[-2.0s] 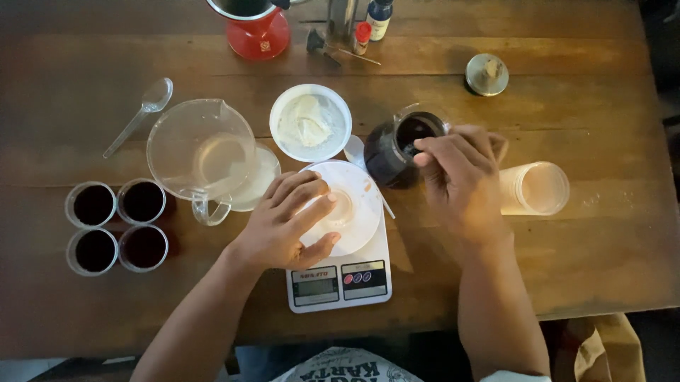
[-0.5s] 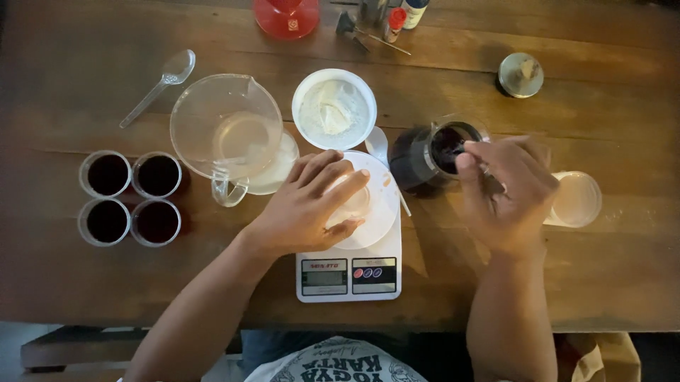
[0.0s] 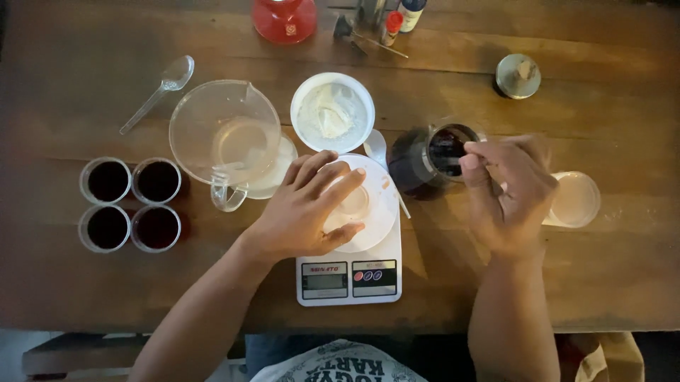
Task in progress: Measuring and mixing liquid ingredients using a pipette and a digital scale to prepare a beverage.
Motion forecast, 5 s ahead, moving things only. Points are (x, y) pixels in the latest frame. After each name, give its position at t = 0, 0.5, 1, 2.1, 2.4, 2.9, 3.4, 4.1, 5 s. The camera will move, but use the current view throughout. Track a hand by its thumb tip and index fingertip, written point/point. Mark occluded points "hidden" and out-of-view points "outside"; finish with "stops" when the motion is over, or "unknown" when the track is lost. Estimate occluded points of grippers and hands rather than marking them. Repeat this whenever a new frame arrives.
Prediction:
clear plastic spoon: (450, 161) (463, 145) (451, 142) (488, 149) (493, 145) (481, 152) (453, 154) stops
stack of plastic cups: (565, 199) (565, 199) (565, 199) (565, 199) (565, 199) (565, 199) (565, 199) (559, 155) (566, 158)
right hand: (471, 155)/(469, 150) (486, 135)/(478, 134) (480, 131)/(486, 124) (567, 128)/(553, 123) (589, 136)/(576, 126) (555, 156)/(556, 141) (523, 164)/(542, 154) (531, 173)/(529, 156) (460, 183)/(507, 140)

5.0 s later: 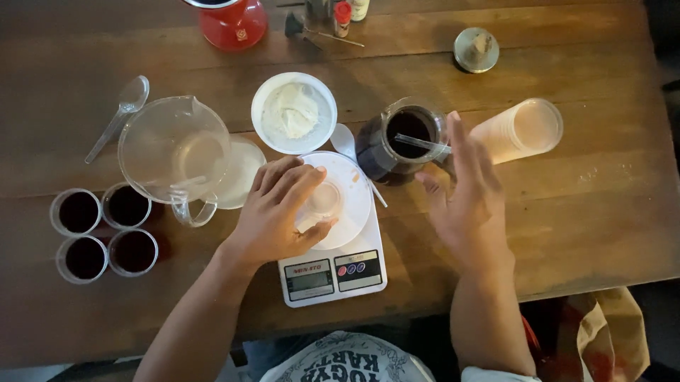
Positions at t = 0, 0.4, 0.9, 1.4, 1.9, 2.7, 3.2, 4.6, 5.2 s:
clear plastic spoon: (414, 142) (414, 142) (405, 124) (397, 115) (408, 130) (442, 123) (427, 148) (420, 147) (407, 115)
left hand: (333, 218)/(322, 176) (331, 220)/(325, 173) (326, 222)/(324, 175) (327, 225)/(322, 173) (326, 225)/(318, 170) (330, 227)/(317, 166) (329, 223)/(316, 167) (310, 217)/(297, 169) (311, 213)/(291, 173)
right hand: (423, 167)/(457, 119) (417, 155)/(437, 122) (421, 120)/(444, 125) (409, 111)/(409, 113) (423, 121)/(425, 121) (494, 117)/(506, 115) (495, 136)/(496, 141) (491, 147)/(493, 141) (428, 131)/(421, 124)

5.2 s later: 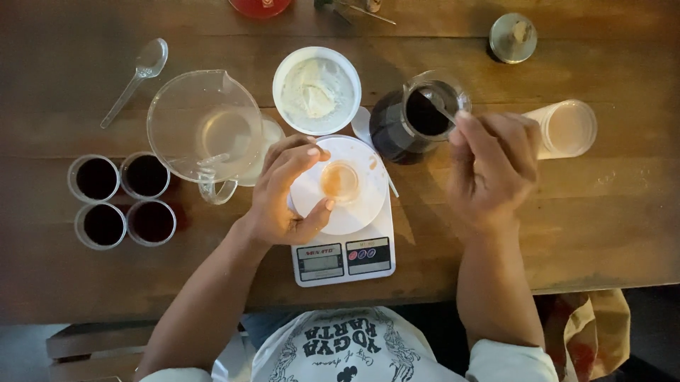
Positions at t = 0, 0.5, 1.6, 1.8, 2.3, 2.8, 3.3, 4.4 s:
clear plastic spoon: (442, 108) (457, 131) (467, 133) (447, 151) (395, 180) (382, 204) (389, 202) (432, 118)
left hand: (331, 198)/(317, 158) (333, 201)/(323, 167) (334, 206)/(315, 161) (339, 209)/(321, 158) (310, 214)/(301, 163) (305, 208)/(308, 154) (313, 208)/(312, 157) (318, 220)/(308, 169)
right hand: (461, 127)/(455, 118) (465, 131)/(471, 121) (535, 162)/(535, 166) (516, 170)/(518, 171) (459, 188)/(472, 181) (439, 235)/(451, 228) (450, 220)/(475, 215) (446, 116)/(445, 118)

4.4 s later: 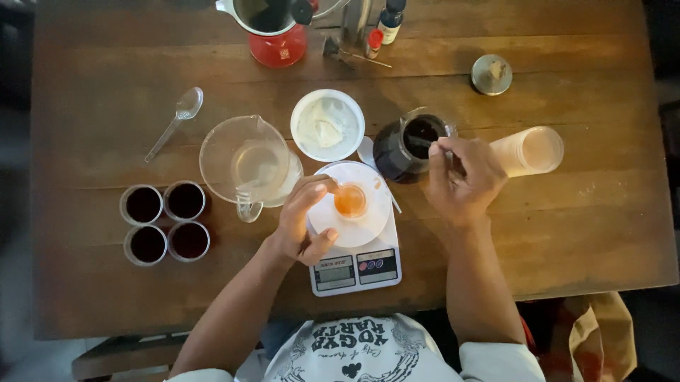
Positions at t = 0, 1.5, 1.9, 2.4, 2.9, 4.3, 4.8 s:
clear plastic spoon: (427, 144) (433, 174) (402, 195) (387, 212) (401, 206) (453, 145) (461, 153)
left hand: (337, 231)/(329, 188) (344, 223)/(341, 182) (338, 216)/(344, 178) (327, 220)/(337, 177) (332, 218)/(337, 180) (340, 216)/(341, 179) (347, 219)/(337, 183)
right hand: (439, 143)/(438, 144) (492, 178)/(497, 182) (457, 193)/(467, 190) (433, 231)/(445, 228) (458, 213)/(464, 215) (508, 154)/(506, 147) (516, 167)/(519, 167)

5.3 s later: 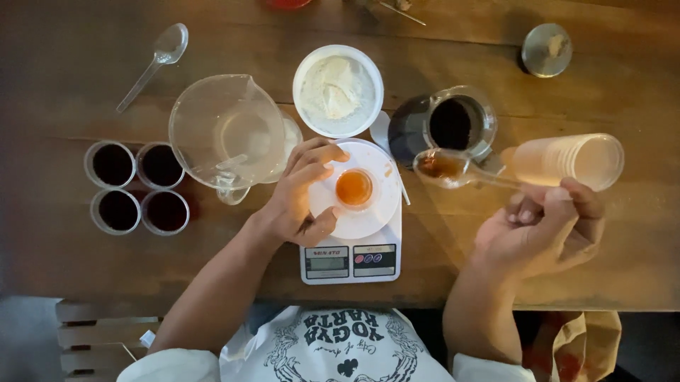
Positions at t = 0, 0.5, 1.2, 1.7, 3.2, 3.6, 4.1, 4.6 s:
clear plastic spoon: (480, 175) (422, 197) (406, 214) (399, 219) (474, 133) (463, 146) (498, 143) (502, 152)
left hand: (338, 208)/(331, 172) (336, 209)/(331, 168) (329, 213)/(333, 168) (330, 216)/(333, 168) (339, 211)/(343, 167) stops
right hand: (550, 197)/(555, 198) (499, 216)/(508, 211) (480, 261)/(493, 264) (459, 263)/(473, 265) (509, 149)/(516, 145) (505, 148)/(518, 146) (567, 179)/(564, 179) (573, 186)/(571, 184)

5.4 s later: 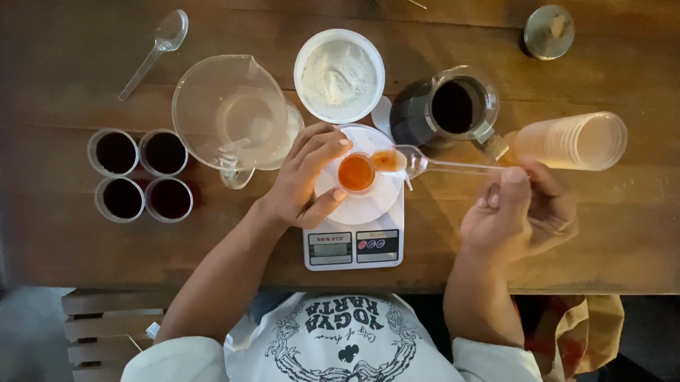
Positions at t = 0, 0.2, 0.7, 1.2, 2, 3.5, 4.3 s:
clear plastic spoon: (438, 163) (425, 170) (411, 185) (405, 194) (513, 126) (509, 135) (421, 173)
right hand: (515, 174)/(521, 174) (503, 179)/(507, 174) (472, 206)/(491, 194) (451, 221)/(456, 219) (562, 175)/(570, 173) (575, 164)/(572, 177) (486, 176)/(497, 174)

